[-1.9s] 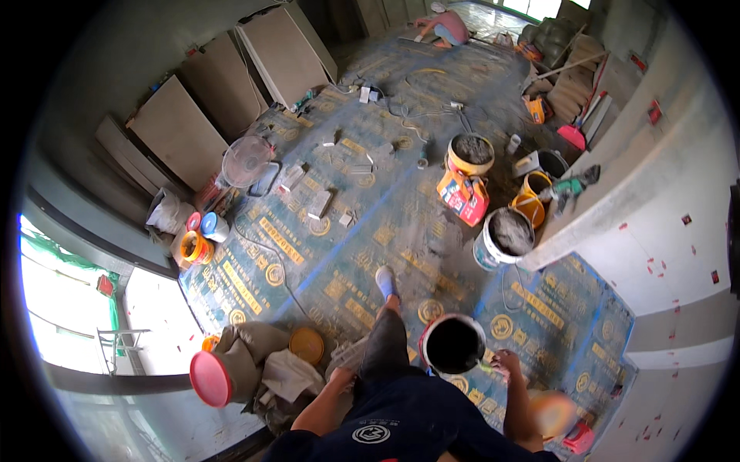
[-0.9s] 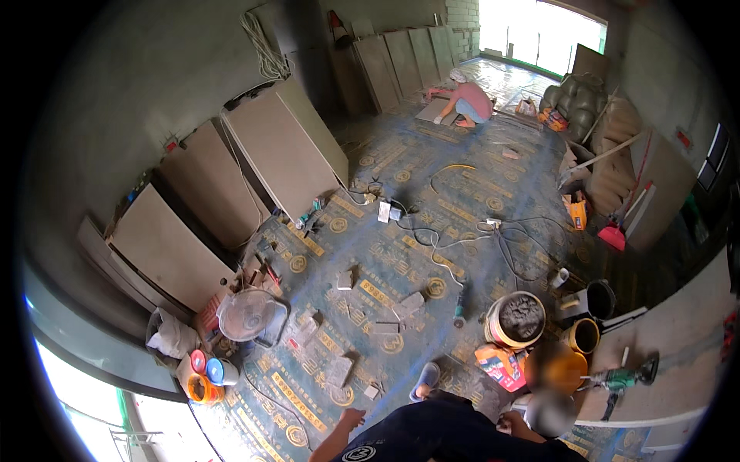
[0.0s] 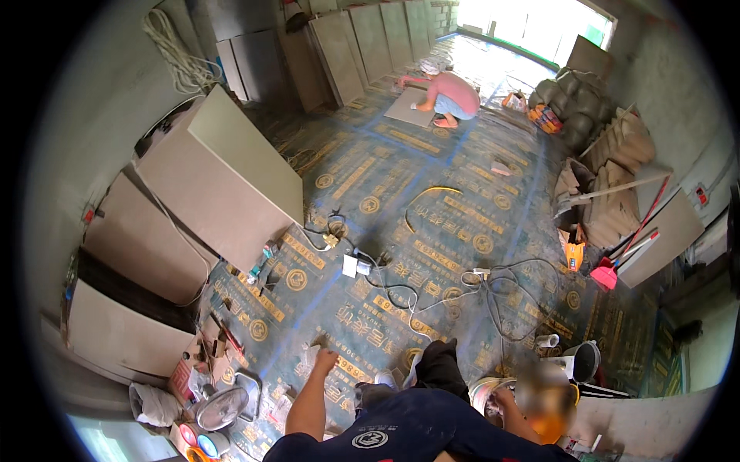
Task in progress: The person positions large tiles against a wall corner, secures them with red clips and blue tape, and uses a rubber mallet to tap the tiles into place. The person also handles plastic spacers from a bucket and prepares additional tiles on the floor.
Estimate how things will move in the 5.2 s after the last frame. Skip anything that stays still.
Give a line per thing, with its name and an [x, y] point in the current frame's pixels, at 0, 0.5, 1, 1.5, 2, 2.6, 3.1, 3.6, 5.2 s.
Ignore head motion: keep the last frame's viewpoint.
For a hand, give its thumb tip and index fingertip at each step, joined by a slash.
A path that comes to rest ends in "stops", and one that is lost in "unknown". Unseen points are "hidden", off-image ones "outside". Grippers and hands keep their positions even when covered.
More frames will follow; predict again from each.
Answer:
large beige cut tile: hidden hidden [431, 83] [431, 83] [431, 83] [431, 83] [431, 83] [431, 83] [465, 84]
left hand: [339, 352]/[338, 356] [381, 307]/[378, 315] [392, 227]/[390, 234] [394, 165]/[392, 169] [388, 135]/[388, 139] [376, 112]/[376, 116] [393, 103]/[392, 105] [403, 93]/[402, 97] [438, 19]/[440, 24]
right hand: [491, 392]/[492, 393] [491, 306]/[491, 310] [493, 244]/[494, 245] [480, 201]/[480, 202] [472, 129]/[473, 130] [456, 129]/[457, 131] [452, 108]/[452, 110] [467, 113]/[467, 114] [488, 41]/[490, 46]

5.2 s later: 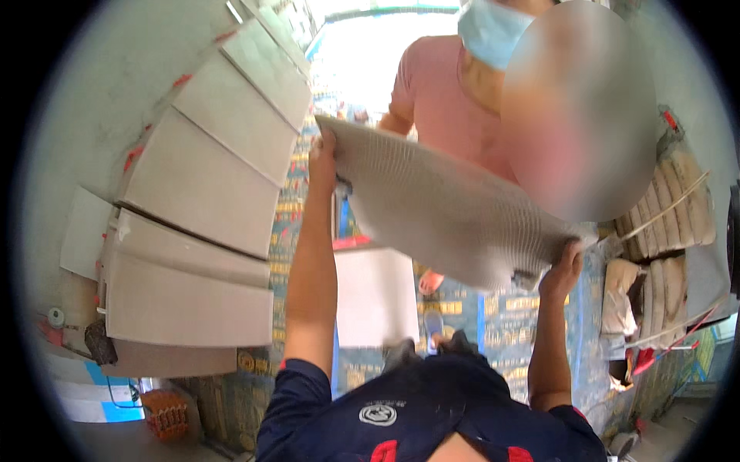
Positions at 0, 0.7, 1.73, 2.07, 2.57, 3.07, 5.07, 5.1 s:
large beige cut tile: [445, 208] [427, 316] outside outside hidden hidden hidden hidden
left hand: [332, 128]/[344, 133] [303, 240]/[307, 229] [521, 424]/[497, 440] outside outside outside unknown
right hand: [578, 245]/[571, 236] [595, 380]/[601, 355] unknown

